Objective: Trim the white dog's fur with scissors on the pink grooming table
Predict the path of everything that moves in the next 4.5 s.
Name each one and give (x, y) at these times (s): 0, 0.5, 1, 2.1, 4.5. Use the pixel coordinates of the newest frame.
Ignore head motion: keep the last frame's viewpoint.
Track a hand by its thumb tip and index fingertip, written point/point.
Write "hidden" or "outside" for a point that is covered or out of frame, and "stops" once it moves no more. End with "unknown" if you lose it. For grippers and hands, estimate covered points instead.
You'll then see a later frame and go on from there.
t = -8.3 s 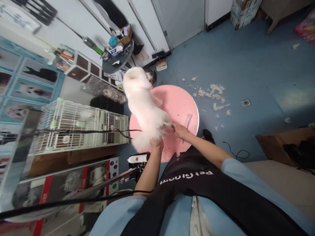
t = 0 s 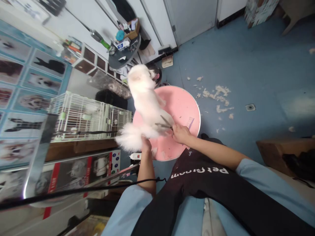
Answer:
metal grooming scissors: (166, 125) (166, 126) (169, 128) (171, 125) (160, 111)
right hand: (175, 134)/(174, 129) (175, 133)/(173, 130) (175, 136)/(172, 131) (179, 133)/(177, 129) (159, 115)/(158, 113)

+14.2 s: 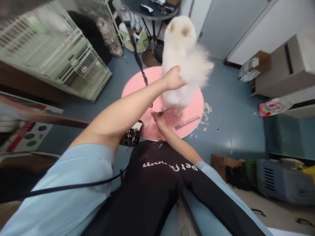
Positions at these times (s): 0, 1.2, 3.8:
fluffy white dog: hidden (182, 76) (171, 81)
right hand: (152, 114)/(155, 116) (162, 111)/(163, 110) (197, 128)/(199, 129)

